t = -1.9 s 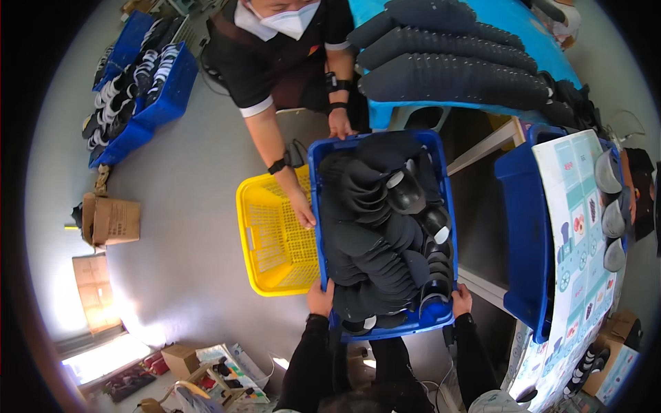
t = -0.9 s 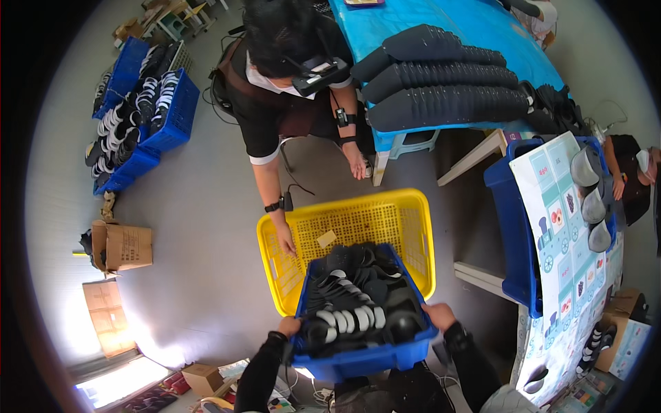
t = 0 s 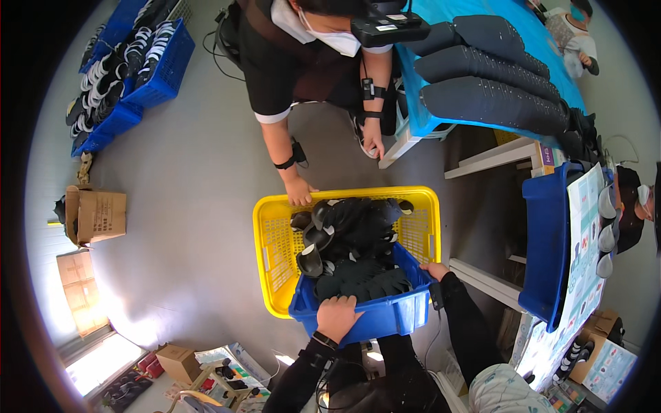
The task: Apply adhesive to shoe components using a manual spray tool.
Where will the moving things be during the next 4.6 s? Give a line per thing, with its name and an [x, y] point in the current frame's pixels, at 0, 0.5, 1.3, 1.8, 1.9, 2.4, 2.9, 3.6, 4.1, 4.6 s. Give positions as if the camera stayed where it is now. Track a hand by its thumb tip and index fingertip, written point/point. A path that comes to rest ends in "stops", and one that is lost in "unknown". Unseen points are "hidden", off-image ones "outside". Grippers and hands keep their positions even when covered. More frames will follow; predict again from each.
blue plastic crate: [362, 301] [366, 284] [376, 261] [377, 285] [379, 290] [425, 374] [415, 372] outside outside [303, 403]
pile of black shoe pieces: [351, 248] [354, 229] hidden hidden hidden [332, 241] stops
left hand: [366, 309]/[350, 301] [361, 270]/[335, 268] [360, 210]/[322, 200] [374, 242]/[323, 231] [373, 246]/[322, 236] outside outside outside [317, 408]/[312, 404] outside
right hand: [418, 262]/[420, 263] [411, 231]/[417, 243] [456, 159]/[459, 177] [461, 178]/[463, 196] [468, 179]/[469, 199] [521, 351]/[524, 359] [495, 352]/[486, 337] [490, 362]/[477, 372] [273, 400]/[321, 409] [257, 393]/outside

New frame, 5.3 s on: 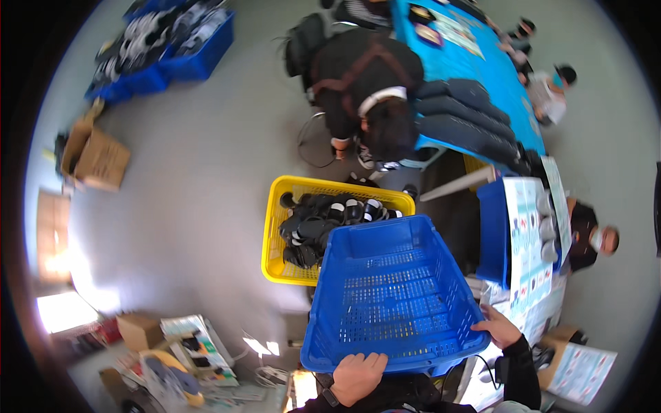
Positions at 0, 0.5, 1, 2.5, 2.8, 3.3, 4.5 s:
blue plastic crate: [388, 297] [410, 286] [389, 241] [395, 263] [389, 276] [368, 271] [314, 259]
yellow plastic basket: [333, 230] [333, 230] [333, 230] [318, 243] [345, 233] stops
left hand: [377, 364]/[378, 361] [392, 357]/[390, 327] [348, 278]/[343, 271] [268, 241]/[256, 234] [349, 272]/[345, 269] [317, 270]/[315, 258] [273, 228]/[272, 224]
right hand: [472, 326]/[474, 307] [453, 347]/[453, 325] [421, 303]/[426, 287] [430, 303]/[436, 288] [421, 316]/[428, 303] [403, 308]/[402, 309] [408, 220]/[408, 214]

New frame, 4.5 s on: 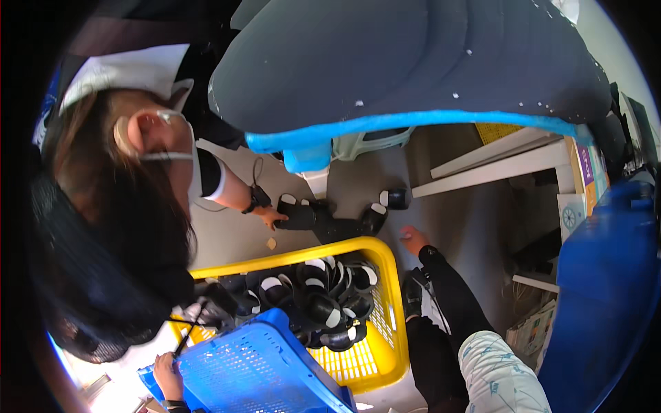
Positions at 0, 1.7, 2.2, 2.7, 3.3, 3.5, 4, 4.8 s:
blue plastic crate: [253, 374] [269, 340] [249, 391] [248, 402] outside outside outside outside
black heel piece with white patch: [393, 199] [418, 208] hidden hidden hidden hidden hidden hidden
left hand: [180, 356]/[176, 352] [207, 308]/[208, 305] [183, 351]/[180, 346] [189, 345]/[185, 338] [196, 353]/[190, 345] [194, 368]/[190, 359] [195, 393]/[192, 384] [201, 392]/[196, 386]
right hand: [405, 236]/[404, 224] [419, 207]/[426, 205] [396, 282]/[400, 269] [372, 337]/[373, 329] outside/[350, 397] outside/[354, 403] [362, 412]/[356, 391] outside

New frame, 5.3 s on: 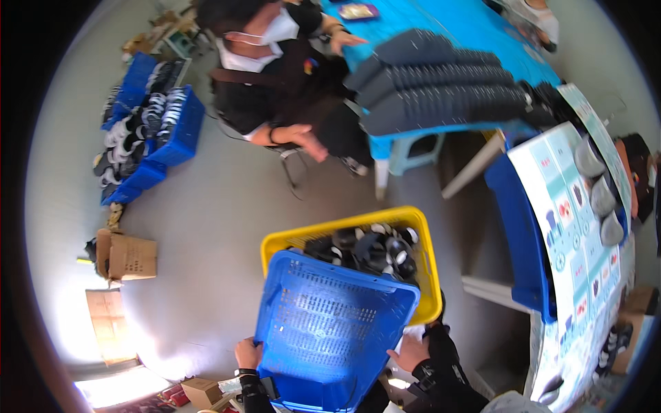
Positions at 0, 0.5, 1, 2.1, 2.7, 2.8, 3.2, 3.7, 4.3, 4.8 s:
blue plastic crate: [333, 330] [318, 315] [359, 293] [378, 260] [387, 261] stops
left hand: [263, 340]/[257, 341] [263, 339]/[261, 339] [300, 310]/[291, 311] [334, 319]/[324, 311] [332, 350]/[328, 342] [343, 353]/[341, 344] [497, 373]/[498, 359] [558, 361]/[555, 350] [582, 368]/[579, 365] [581, 363]/[579, 361]
right hand: [389, 344]/[405, 331] [351, 305]/[368, 261] [413, 298]/[432, 282] [439, 283]/[448, 281] [461, 389]/[460, 391] [471, 399]/[469, 400] [499, 412]/[496, 412] outside outside outside

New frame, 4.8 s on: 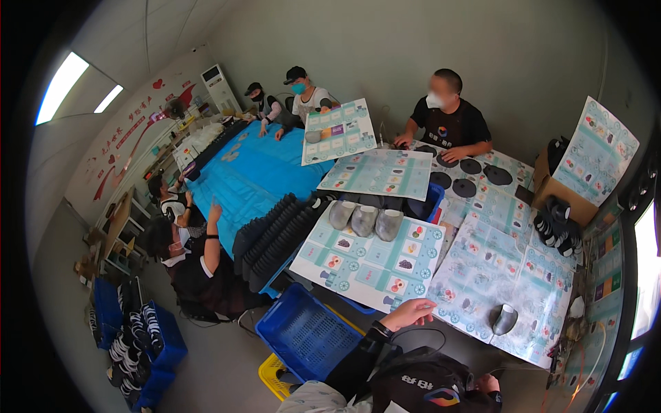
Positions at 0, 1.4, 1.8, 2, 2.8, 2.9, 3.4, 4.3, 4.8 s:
adhesive spray gun: [557, 353] [557, 353] [557, 353] [558, 346] [559, 355] [561, 351] [528, 330] [526, 319] [529, 318]
left hand: [430, 307]/[437, 305] [322, 250]/[339, 234] [467, 348]/[461, 343] [475, 355]/[473, 350] [435, 358]/[427, 355] [441, 348]/[435, 346] [418, 342]/[417, 340] [422, 344]/[423, 341] [423, 347]/[423, 345]
right hand: [476, 379]/[478, 381] [546, 407]/[546, 399] [536, 377]/[547, 369] [542, 364]/[552, 354] [553, 362]/[556, 355] [551, 359]/[552, 349] [520, 340]/[520, 337] [518, 327]/[517, 326] [519, 328]/[518, 327]

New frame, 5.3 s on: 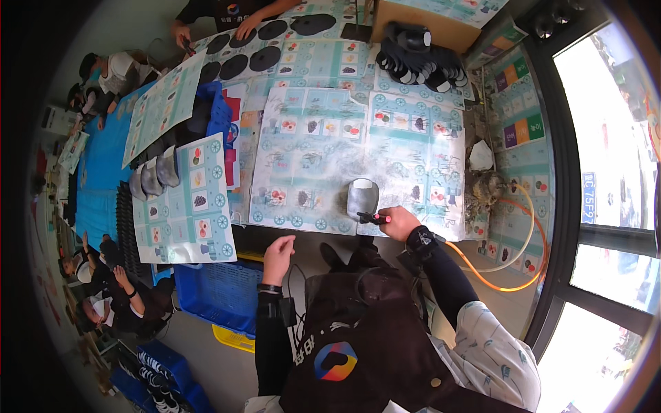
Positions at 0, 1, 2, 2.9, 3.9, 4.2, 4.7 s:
adhesive spray gun: [372, 219] [451, 202] [457, 215] [465, 230] [432, 237] [446, 229] [419, 209]
gray-coated heel piece: [362, 199] [365, 198] [187, 167] stops
black heel piece with white patch: [411, 38] [411, 38] [411, 38] [420, 40] [326, 219] [391, 214] [393, 202]
left hand: [291, 240]/[293, 238] [359, 203]/[352, 201] [188, 146]/[186, 142] [405, 40]/[394, 31] [316, 230]/[307, 225] [381, 214]/[374, 209] [380, 200]/[374, 198]
right hand: [385, 219]/[381, 217] [452, 214]/[453, 202] [458, 225]/[467, 214] [457, 245]/[466, 233] [438, 253]/[434, 246] [444, 239]/[448, 232] [425, 215]/[423, 212]

